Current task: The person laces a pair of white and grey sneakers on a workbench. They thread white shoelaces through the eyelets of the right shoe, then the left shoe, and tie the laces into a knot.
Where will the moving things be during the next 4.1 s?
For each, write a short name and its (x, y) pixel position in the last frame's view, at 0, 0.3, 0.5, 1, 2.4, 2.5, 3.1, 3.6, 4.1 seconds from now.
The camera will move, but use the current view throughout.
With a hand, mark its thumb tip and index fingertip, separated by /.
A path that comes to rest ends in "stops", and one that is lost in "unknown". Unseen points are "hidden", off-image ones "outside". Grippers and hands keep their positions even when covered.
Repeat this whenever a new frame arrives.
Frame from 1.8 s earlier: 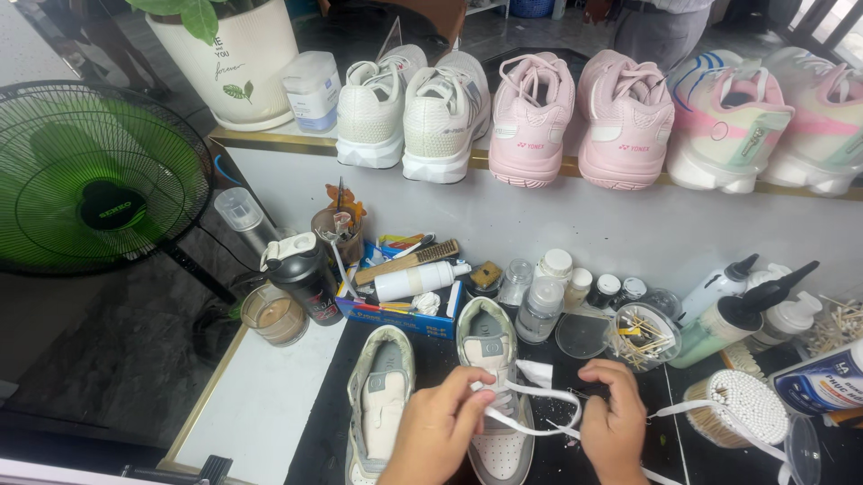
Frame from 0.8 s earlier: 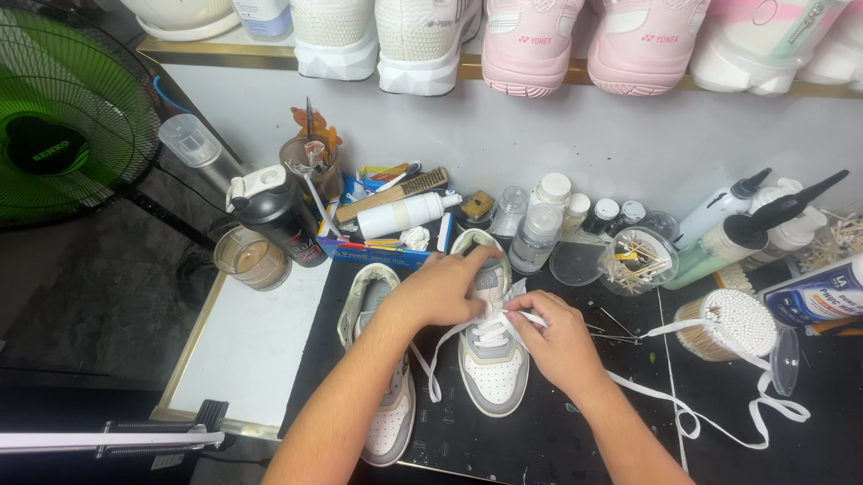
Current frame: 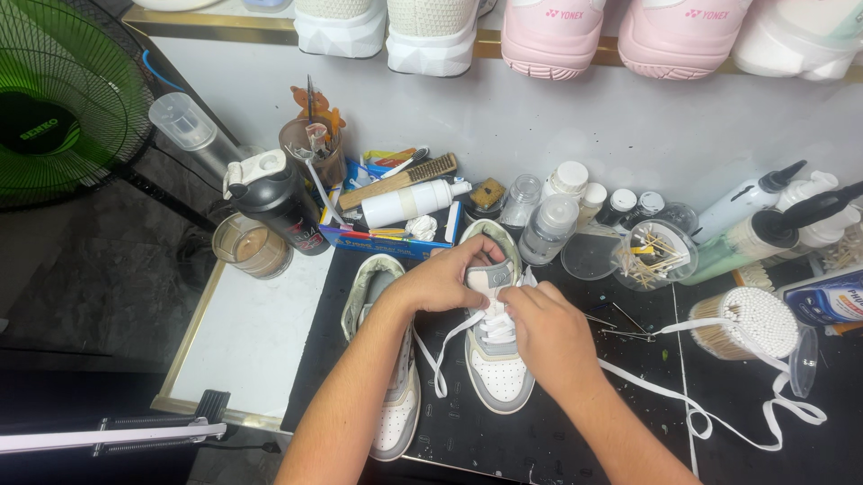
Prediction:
left hand: (483, 308)/(498, 259) (480, 299)/(496, 255) (479, 296)/(473, 275) (490, 318)/(473, 307) (485, 315)/(478, 304) (484, 315)/(479, 303) (487, 313)/(482, 302) (484, 311)/(478, 304) (403, 282)/(410, 280)

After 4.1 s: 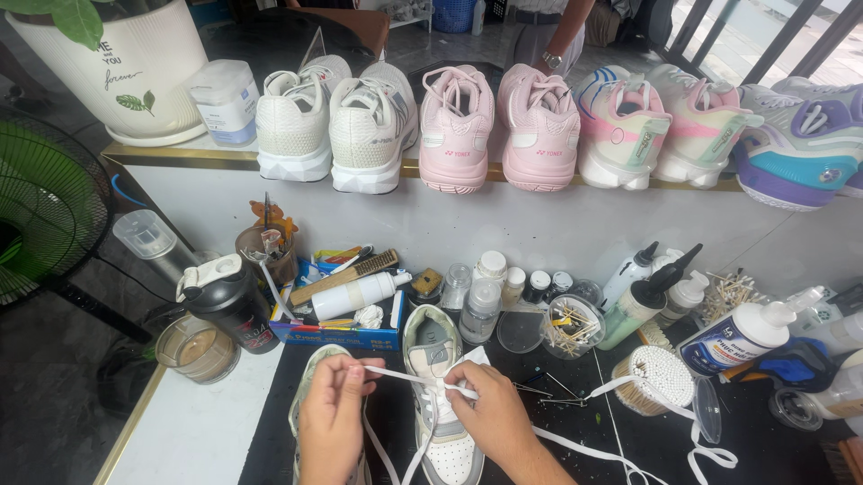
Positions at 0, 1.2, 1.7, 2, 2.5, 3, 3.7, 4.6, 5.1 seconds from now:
flat white shoelace: (431, 385) (416, 390) (447, 405) (442, 405) (439, 397) (428, 391) (422, 399) (429, 425) (427, 413)
left hand: (355, 367)/(362, 365) (182, 350)/(188, 351) (439, 395)/(413, 399) (431, 398)/(418, 401) (422, 379)/(425, 368) (391, 388)/(380, 398) (203, 381)/(223, 417) (364, 405)/(373, 393) (416, 389)/(408, 375)
right hand: (448, 394)/(452, 381) (459, 398)/(455, 384) (469, 399)/(457, 379) (455, 388)/(453, 373) (457, 393)/(459, 382) (462, 395)/(464, 385) (438, 384)/(427, 354) (434, 390)/(430, 381) (438, 397)/(443, 392)

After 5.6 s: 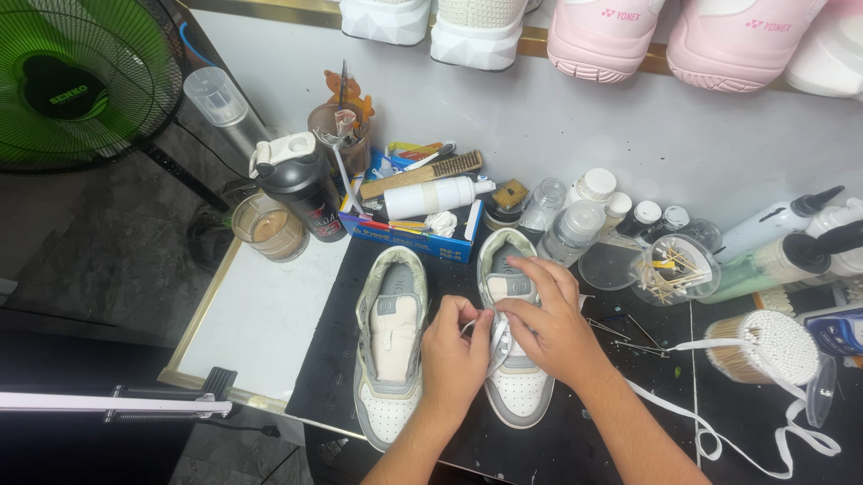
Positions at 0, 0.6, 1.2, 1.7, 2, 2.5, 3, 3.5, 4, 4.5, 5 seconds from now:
flat white shoelace: (499, 334) (502, 334) (536, 315) (518, 326) (521, 320) (523, 318) (523, 322) (521, 322) (518, 325) (527, 320) (522, 309)
left hand: (489, 314)/(473, 318) (488, 311)/(494, 287) (487, 311)/(498, 294) (535, 284)/(538, 258) (531, 282)/(538, 262) (529, 282)/(535, 272) (543, 284)/(533, 264) (487, 300)/(528, 280) (500, 297)/(518, 278) (502, 300)/(534, 284) (493, 273)/(498, 267)
right hand: (510, 321)/(503, 309) (520, 315)/(520, 306) (753, 296)/(750, 299) (561, 332)/(564, 324) (599, 320)/(600, 317) (614, 317)/(612, 331) (609, 318)/(597, 320) (566, 323)/(559, 327) (549, 334)/(548, 340) (650, 295)/(640, 296) (547, 329)/(559, 314)

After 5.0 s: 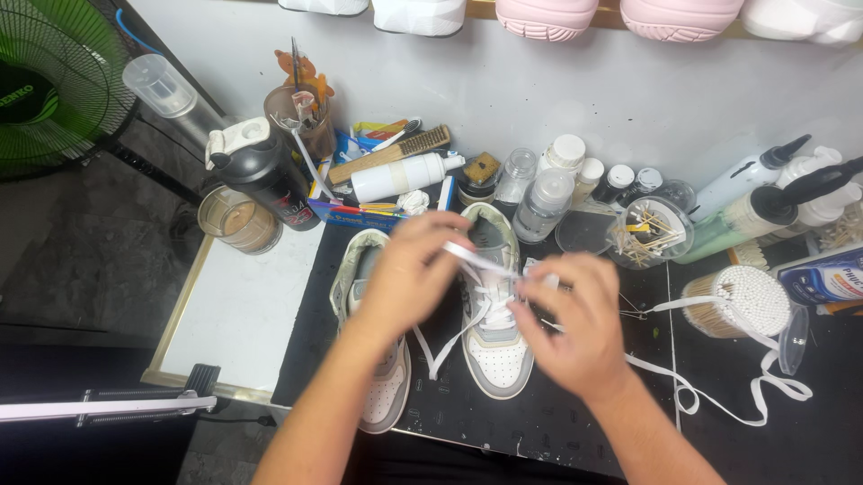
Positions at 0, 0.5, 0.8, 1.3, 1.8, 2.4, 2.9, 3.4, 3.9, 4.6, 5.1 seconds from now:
flat white shoelace: (491, 286) (478, 294) (488, 311) (499, 332) (470, 336) (513, 306) (497, 313) (487, 312) stops
left hand: (460, 252)/(465, 245) (367, 242)/(329, 201) (469, 370)/(463, 354) (504, 350)/(520, 350) (448, 301)/(457, 294) (562, 358)/(552, 316) (470, 326)/(473, 325) (474, 304)/(468, 297) (476, 303)/(473, 299) (483, 308)/(482, 234) (492, 304)/(490, 244)
right hand: (516, 304)/(526, 288) (502, 379)/(478, 362) (518, 367)/(500, 349) (539, 403)/(519, 375) (540, 443)/(537, 443) (559, 336)/(556, 328) (531, 330)/(529, 313) (503, 296)/(467, 246) (500, 299)/(465, 249) (507, 300)/(487, 252) (508, 310)/(506, 295)

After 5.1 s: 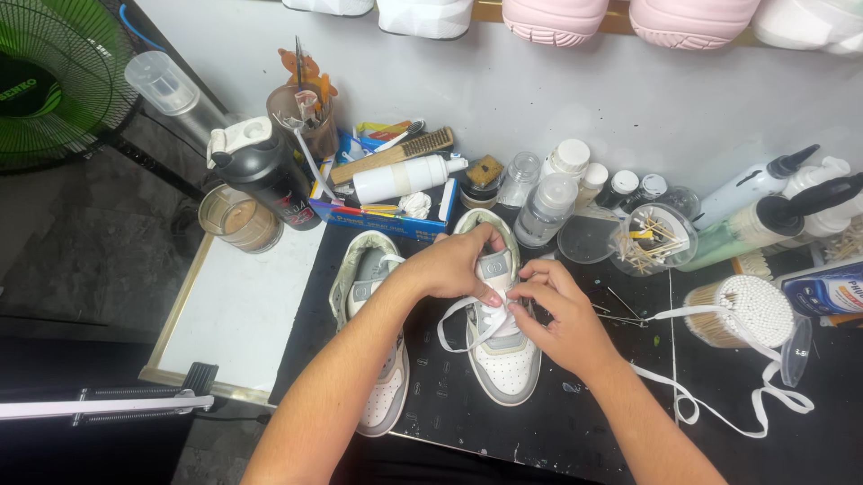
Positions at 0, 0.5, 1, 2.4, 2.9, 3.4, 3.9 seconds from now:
flat white shoelace: (488, 318) (489, 320) (491, 315) (478, 305) (469, 303) (466, 311) (488, 315)
left hand: (498, 309)/(497, 248) (484, 313)/(501, 253) (482, 303)/(481, 254) (461, 294)/(440, 287) (406, 286)/(406, 270) (270, 254)/(287, 238) (474, 317)/(467, 311)
right hand: (514, 315)/(513, 300) (512, 315)/(511, 299) (511, 315)/(512, 302) (477, 359)/(475, 342) (461, 364)/(458, 356) (489, 365)/(489, 355) (509, 331)/(514, 316)

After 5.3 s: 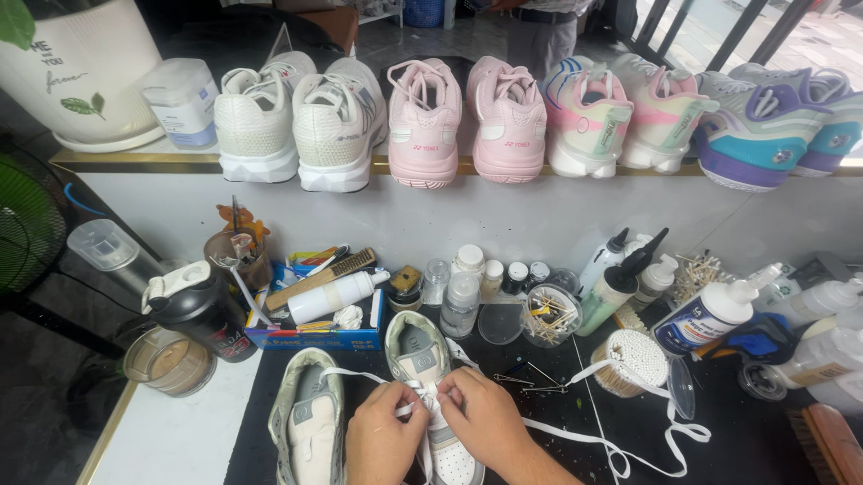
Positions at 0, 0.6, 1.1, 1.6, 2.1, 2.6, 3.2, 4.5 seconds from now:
left hand: (420, 404)/(412, 399) (426, 405)/(414, 396) (418, 404)/(413, 403) (423, 393)/(417, 394) (426, 398)/(424, 393) (425, 416)/(416, 401) (429, 392)/(424, 383) (421, 411)/(447, 329)

